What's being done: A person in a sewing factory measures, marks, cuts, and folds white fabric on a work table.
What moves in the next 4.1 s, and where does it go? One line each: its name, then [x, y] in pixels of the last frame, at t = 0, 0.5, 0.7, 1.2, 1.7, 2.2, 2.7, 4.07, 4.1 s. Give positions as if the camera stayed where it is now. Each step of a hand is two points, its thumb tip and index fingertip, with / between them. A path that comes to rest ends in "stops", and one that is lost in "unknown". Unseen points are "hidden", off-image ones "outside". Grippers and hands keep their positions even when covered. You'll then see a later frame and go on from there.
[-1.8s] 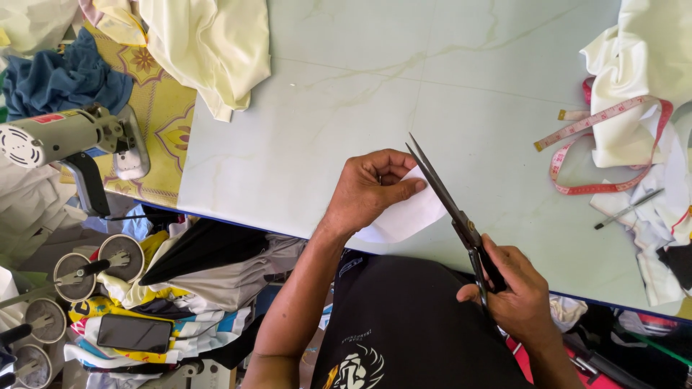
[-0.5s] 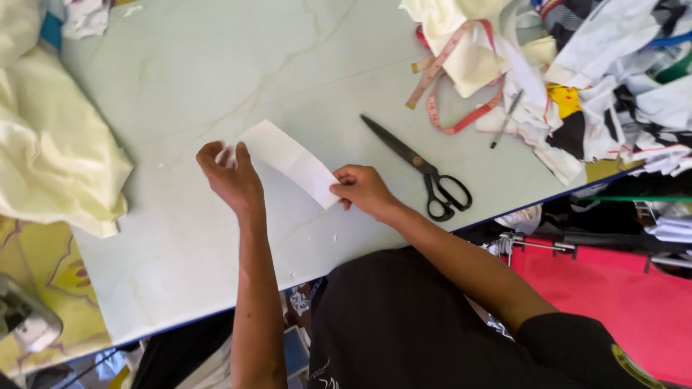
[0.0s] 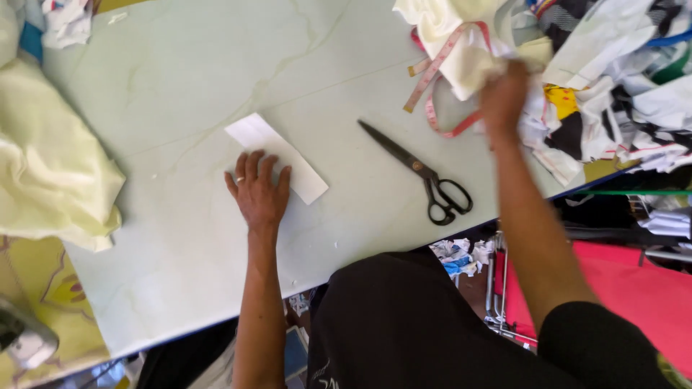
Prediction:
narrow white fabric strip: hidden [474, 21] [323, 87] [295, 137] [299, 123] [297, 139] [299, 144] [294, 146] [294, 146]
left hand: [287, 168]/[276, 159] [282, 168]/[276, 152] [282, 168]/[277, 143] [284, 150]/[275, 127] [280, 151]/[272, 140] [275, 144]/[268, 126] [293, 149]/[276, 132] [310, 184]/[285, 150] [307, 180]/[285, 149]
right hand: [489, 80]/[498, 62] [456, 9]/outside [333, 100]/[345, 87] [317, 153]/[323, 146] [328, 146]/[327, 147] [309, 168]/[309, 156] [326, 176]/[309, 156] [317, 187]/[303, 157] [317, 187]/[303, 157]

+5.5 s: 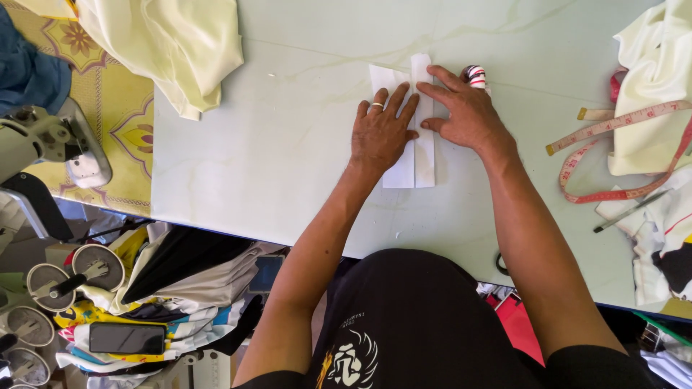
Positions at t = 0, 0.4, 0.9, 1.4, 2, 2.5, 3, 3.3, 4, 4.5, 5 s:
narrow white fabric strip: [424, 120] [424, 120] [424, 120] [424, 120] [425, 120] [425, 120] [422, 119] [422, 120] [424, 119] [424, 119] [445, 121]
left hand: [414, 133]/[414, 94] [414, 134]/[411, 93] [414, 135]/[411, 93] [414, 134]/[416, 96] [413, 136]/[415, 96] [414, 135]/[404, 107] [410, 138]/[408, 113] [412, 155]/[407, 129] [406, 185]/[402, 165] [411, 186]/[403, 166] [401, 176]/[403, 161]
right hand: [424, 123]/[421, 88] [422, 125]/[436, 67] [423, 125]/[426, 71] [423, 124]/[423, 77] [425, 126]/[422, 82] [419, 128]/[416, 87] [414, 128]/[414, 86] [412, 128]/[413, 79] [415, 128]/[410, 90] [415, 128]/[410, 92] [423, 183]/[441, 155]

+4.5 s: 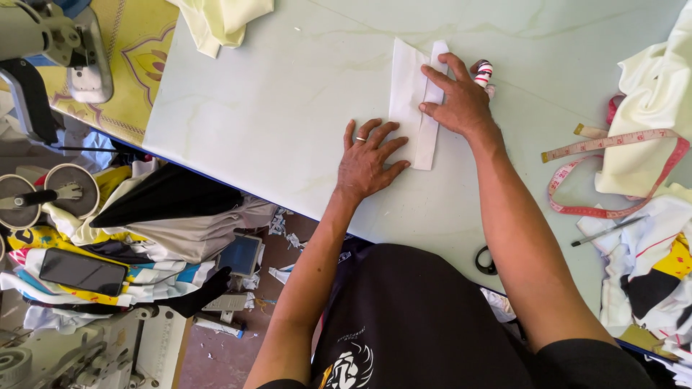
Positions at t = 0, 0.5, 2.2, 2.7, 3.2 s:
wide white fabric piece: [404, 99] [408, 103] [416, 116] [413, 114] [409, 115]
narrow white fabric strip: [431, 105] [451, 107] [408, 104] stops
cream fabric piece: [652, 106] [652, 106] [687, 100] hidden hidden
right hand: [423, 107]/[424, 72] [419, 164]/[441, 138] [681, 130]/[691, 123] unknown

